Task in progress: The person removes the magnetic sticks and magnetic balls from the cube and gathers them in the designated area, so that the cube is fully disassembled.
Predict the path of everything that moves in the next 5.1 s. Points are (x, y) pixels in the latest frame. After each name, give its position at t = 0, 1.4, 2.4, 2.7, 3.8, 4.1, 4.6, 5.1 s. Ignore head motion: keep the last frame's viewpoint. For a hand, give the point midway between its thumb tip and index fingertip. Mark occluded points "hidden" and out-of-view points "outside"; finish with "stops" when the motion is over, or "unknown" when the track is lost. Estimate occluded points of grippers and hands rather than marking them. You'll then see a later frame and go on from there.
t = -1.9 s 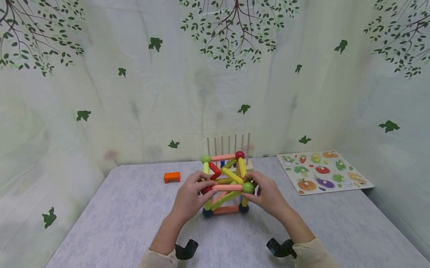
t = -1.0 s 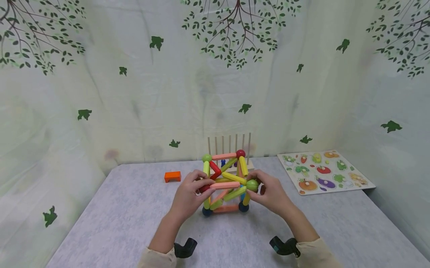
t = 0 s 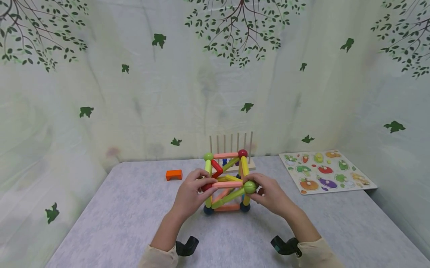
green magnetic ball: (250, 188) (251, 190) (254, 184) (258, 181) (300, 169) (295, 178) (293, 194) (293, 194)
yellow magnetic stick: (233, 179) (237, 177) (238, 178) (240, 177) (277, 168) (275, 182) (275, 195) (276, 198)
light green magnetic stick: (234, 195) (234, 197) (237, 194) (240, 191) (281, 179) (281, 191) (281, 207) (286, 209)
right hand: (238, 189) (240, 191) (243, 186) (246, 183) (287, 170) (284, 180) (280, 194) (278, 194)

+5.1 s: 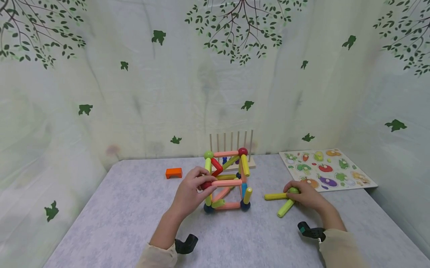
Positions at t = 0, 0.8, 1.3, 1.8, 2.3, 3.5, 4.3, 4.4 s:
green magnetic ball: (293, 192) (288, 181) (277, 174) stops
yellow magnetic stick: (276, 197) (276, 196) (276, 196) (276, 196) (276, 196) (308, 205) (331, 204) (331, 204)
light green magnetic stick: (286, 208) (286, 208) (286, 208) (286, 208) (286, 208) (304, 209) (327, 204) (326, 205)
right hand: (278, 193) (276, 181) (268, 175) (271, 171) (279, 199) (293, 204) (319, 201) (318, 201)

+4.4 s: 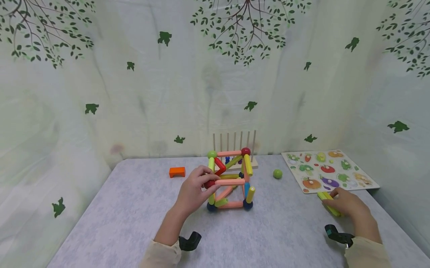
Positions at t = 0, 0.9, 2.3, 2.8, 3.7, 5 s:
yellow magnetic stick: (250, 195) (250, 195) (253, 199) (259, 196) (269, 190) (318, 202)
right hand: (321, 201) (314, 182) (243, 202) (246, 200) (259, 194) (309, 203)

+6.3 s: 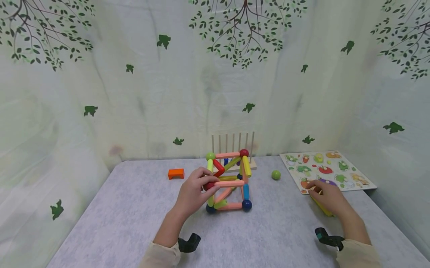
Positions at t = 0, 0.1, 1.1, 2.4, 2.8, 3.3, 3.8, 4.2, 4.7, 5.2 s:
yellow magnetic stick: (247, 166) (247, 166) (247, 167) (258, 155) (258, 156) (261, 159) (273, 172) (289, 191) (299, 199) (311, 205)
right hand: (300, 191) (297, 189) (241, 164) (243, 153) (244, 154) (246, 158) (264, 167) (277, 180) (286, 191) (296, 197)

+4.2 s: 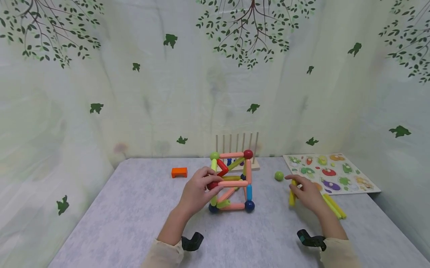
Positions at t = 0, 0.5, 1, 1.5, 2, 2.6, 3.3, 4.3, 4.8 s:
yellow magnetic stick: (293, 193) (303, 201) (314, 207) (320, 207) stops
pink magnetic stick: (233, 183) (233, 183) (233, 183) (233, 184) (233, 183) (233, 184) (236, 185) (237, 186) (265, 177)
right hand: (280, 181) (289, 192) (300, 199) (305, 199) (293, 187) (248, 189) (245, 200) (234, 188) (257, 173)

